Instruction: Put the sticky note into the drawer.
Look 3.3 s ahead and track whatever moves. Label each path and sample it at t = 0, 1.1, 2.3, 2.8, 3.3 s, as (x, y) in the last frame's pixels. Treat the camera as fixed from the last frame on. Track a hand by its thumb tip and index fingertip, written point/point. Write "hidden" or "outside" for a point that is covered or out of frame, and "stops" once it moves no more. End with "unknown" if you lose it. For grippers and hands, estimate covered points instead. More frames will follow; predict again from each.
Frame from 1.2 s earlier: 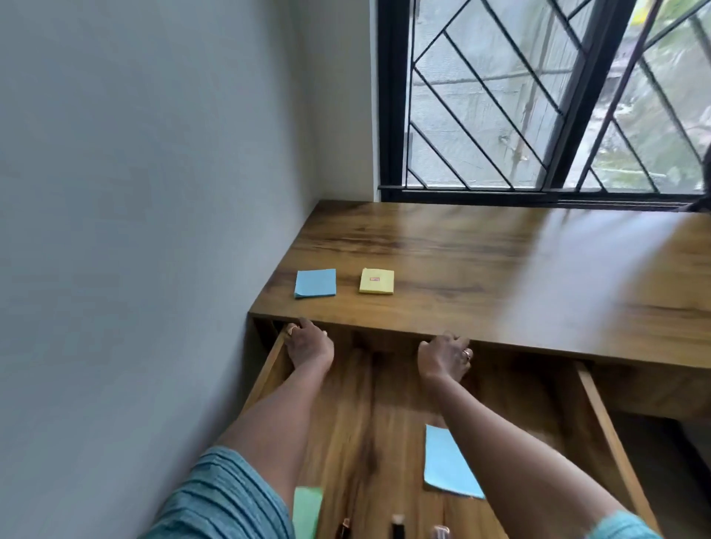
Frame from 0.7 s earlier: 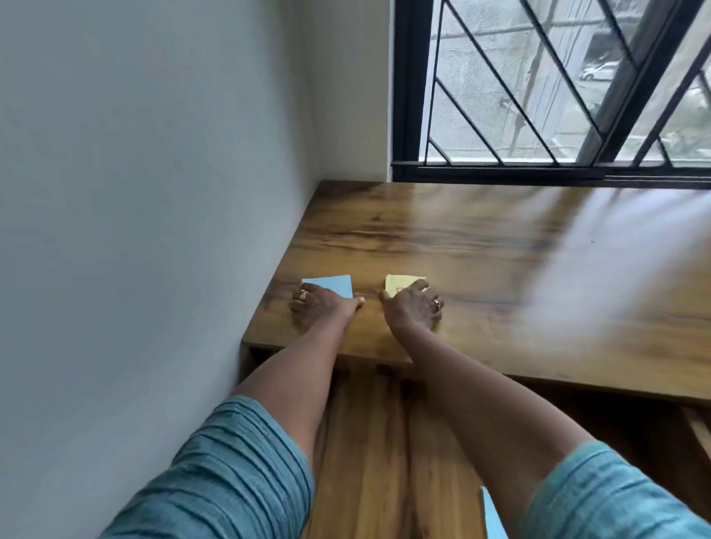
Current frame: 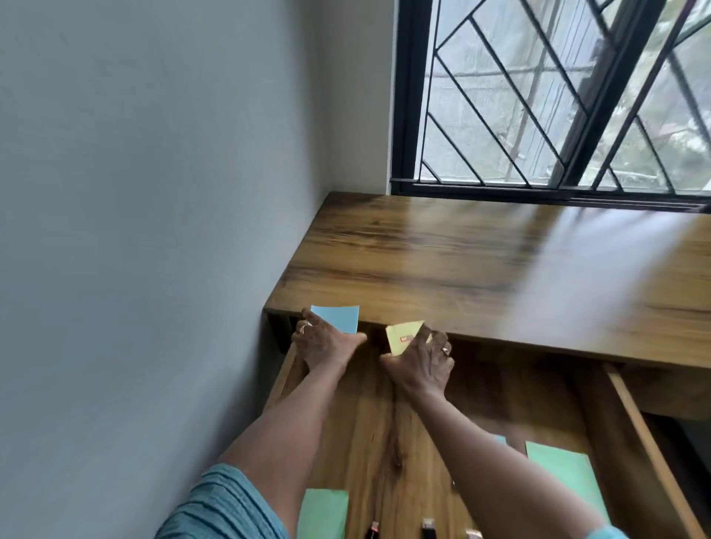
blue sticky note pad: (336, 319) (332, 422) (332, 520) (332, 520) hidden
yellow sticky note pad: (404, 338) (393, 435) (417, 527) (417, 527) hidden
wooden drawer: (439, 472) (439, 472) outside (453, 452) (445, 375)
left hand: (365, 335)/(303, 309) (360, 433)/(307, 404) outside outside/(384, 532) (398, 402)/(399, 403)
right hand: (385, 355)/(426, 326) (365, 446)/(414, 429) outside outside (510, 412)/(540, 436)

